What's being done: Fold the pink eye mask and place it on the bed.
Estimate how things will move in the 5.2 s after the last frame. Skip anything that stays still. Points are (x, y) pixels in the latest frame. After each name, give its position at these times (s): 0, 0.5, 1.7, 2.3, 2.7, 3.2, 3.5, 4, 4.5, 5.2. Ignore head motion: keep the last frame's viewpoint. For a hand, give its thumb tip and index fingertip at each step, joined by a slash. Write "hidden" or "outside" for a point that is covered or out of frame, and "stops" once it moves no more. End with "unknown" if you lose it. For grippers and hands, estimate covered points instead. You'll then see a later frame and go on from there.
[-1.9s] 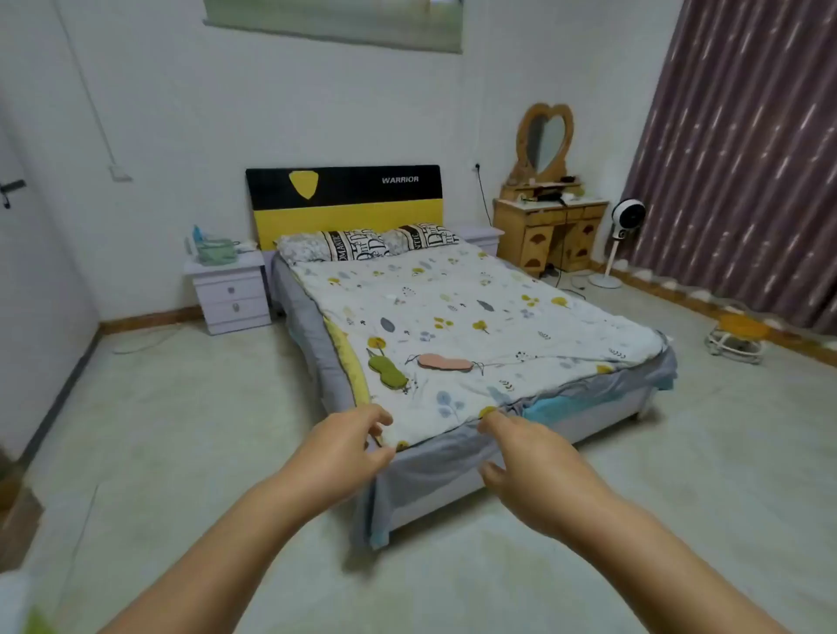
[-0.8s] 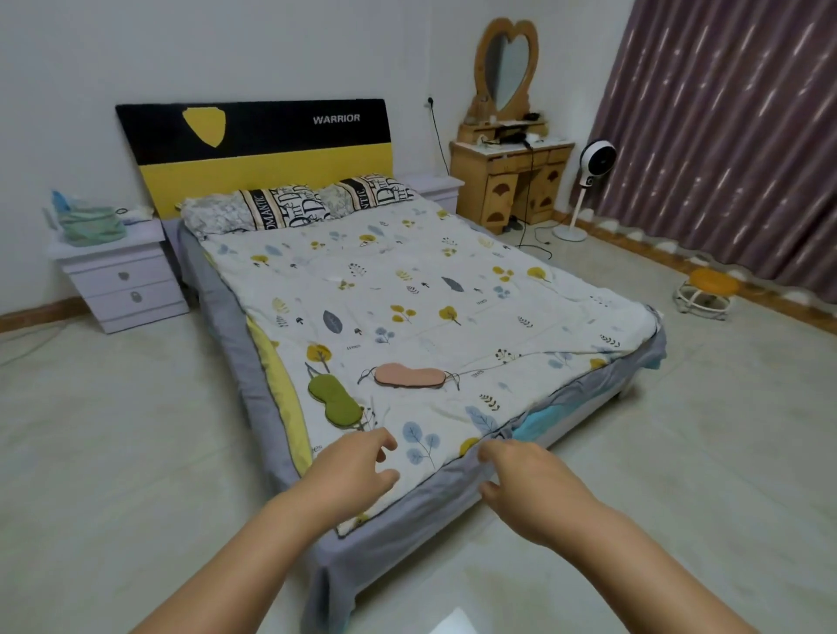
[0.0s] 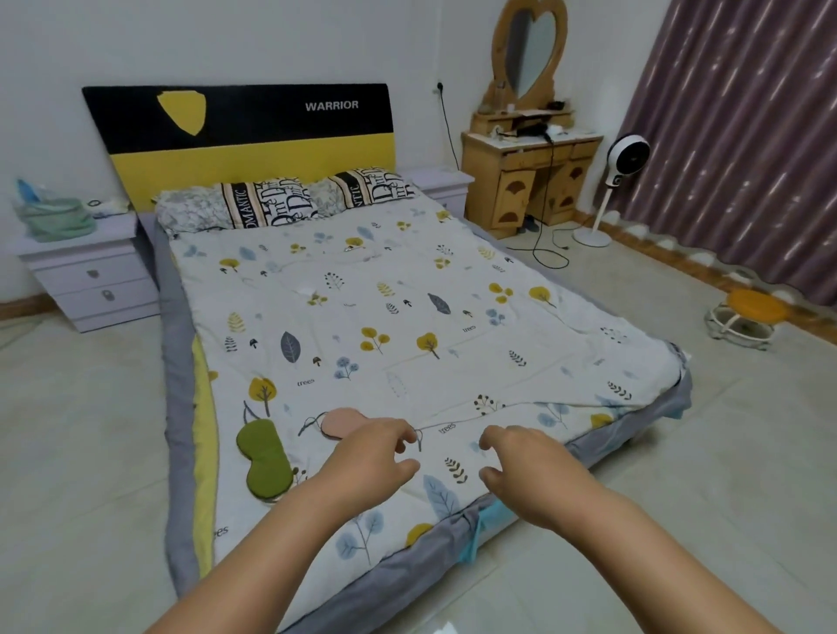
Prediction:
pink eye mask with grey back: (351, 422) (351, 422) (351, 422) (369, 423) (365, 436) (387, 409) (388, 410) (372, 409) (373, 411) (378, 416)
left hand: (418, 452)/(418, 428) (389, 368)/(387, 358) (378, 388)/(369, 388) (365, 416)/(359, 415) (357, 437)/(358, 427) (358, 412)/(348, 408) (355, 418)/(349, 417) (353, 409)/(358, 415) (356, 415)/(359, 411) (373, 419)/(360, 416)
right hand: (483, 458)/(481, 438) (440, 364)/(438, 356) (418, 375)/(413, 379) (396, 412)/(389, 408) (380, 428)/(380, 416) (407, 384)/(402, 382) (413, 388)/(421, 387) (380, 402)/(377, 395) (383, 397)/(380, 390) (379, 410)/(375, 395)

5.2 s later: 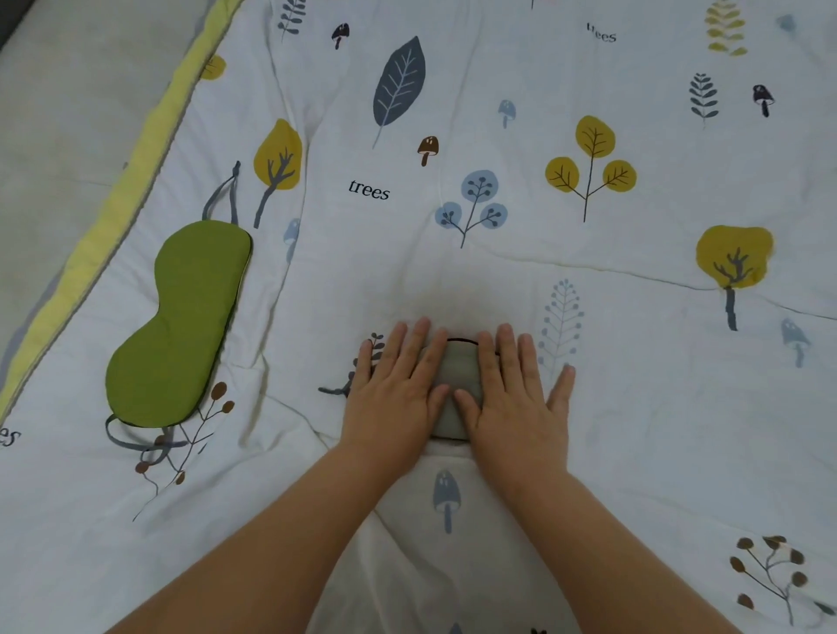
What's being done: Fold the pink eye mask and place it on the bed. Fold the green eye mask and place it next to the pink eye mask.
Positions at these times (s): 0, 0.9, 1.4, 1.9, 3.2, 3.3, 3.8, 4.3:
pink eye mask with grey back: (458, 386) (542, 278) (528, 278) (535, 283) stops
green eye mask with beige back: (184, 323) (184, 323) (184, 323) (184, 313) (459, 426) (461, 427) (495, 433) (503, 434)
left hand: (444, 382)/(433, 343) (513, 242)/(494, 240) (469, 262)/(455, 259) (247, 355)/(209, 317) (448, 490)/(443, 405) (439, 430)/(417, 378) (425, 376)/(413, 350) (407, 397)/(405, 382)
right hand: (461, 389)/(487, 329) (561, 260)/(579, 251) (554, 285)/(575, 254) (404, 421)/(396, 394) (551, 414)/(565, 356) (524, 394)/(547, 341) (562, 417)/(593, 386) (586, 418)/(601, 413)

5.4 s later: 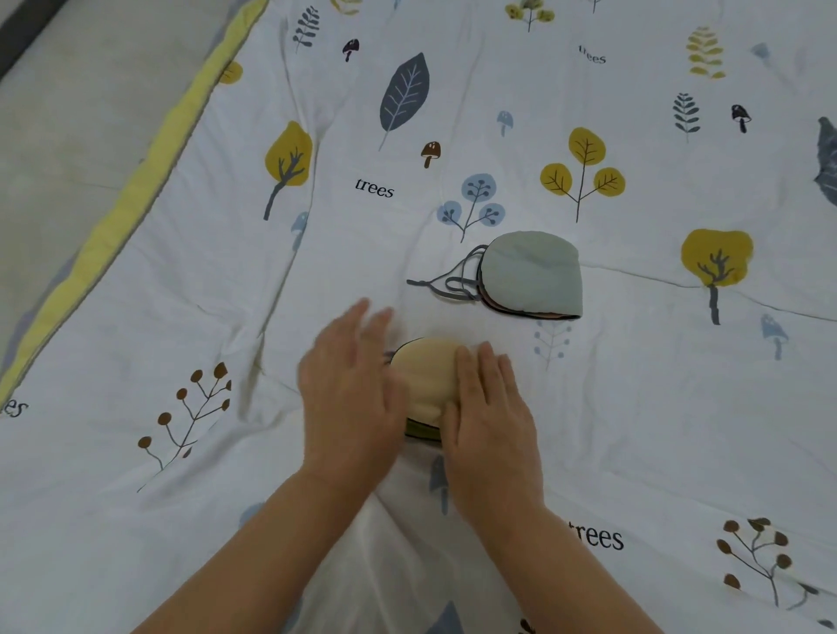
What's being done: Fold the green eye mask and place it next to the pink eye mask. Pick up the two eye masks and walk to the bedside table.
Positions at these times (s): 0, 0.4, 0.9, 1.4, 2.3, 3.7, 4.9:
green eye mask with beige back: (425, 384) (443, 384) (478, 378) (556, 257) (570, 277) hidden hidden
left hand: (391, 371)/(384, 311) (446, 403)/(428, 325) (451, 345)/(453, 335) (515, 224)/(502, 228) (533, 250)/(503, 240) unknown
right hand: (452, 398)/(460, 347) (446, 405)/(469, 340) (489, 366)/(498, 357) (575, 242)/(579, 232) (556, 255)/(582, 271) unknown

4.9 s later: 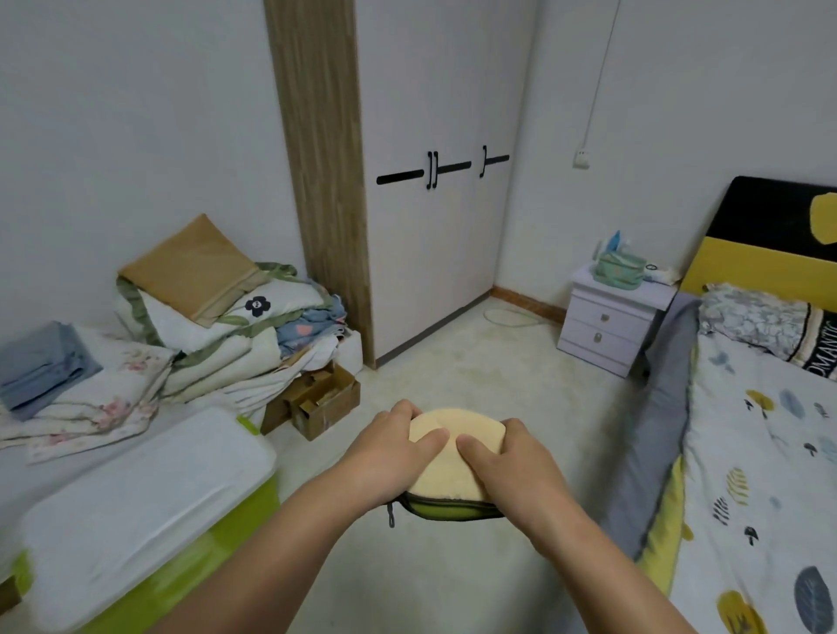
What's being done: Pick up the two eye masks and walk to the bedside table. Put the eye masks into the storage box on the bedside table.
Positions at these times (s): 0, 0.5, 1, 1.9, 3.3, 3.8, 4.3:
green eye mask with beige back: (452, 461) (399, 343) (431, 297) (523, 230) (605, 207) (619, 208) (639, 212)
left hand: (444, 422)/(426, 412) (399, 316)/(393, 317) (432, 275)/(429, 279) (525, 214)/(522, 219) (608, 197)/(605, 202) (622, 198)/(619, 203) (640, 205)/(636, 209)
right hand: (463, 425)/(485, 427) (409, 320)/(429, 328) (439, 276)/(457, 282) (531, 216)/(542, 222) (612, 197)/(621, 202) (625, 198)/(635, 204) (644, 205)/(650, 210)

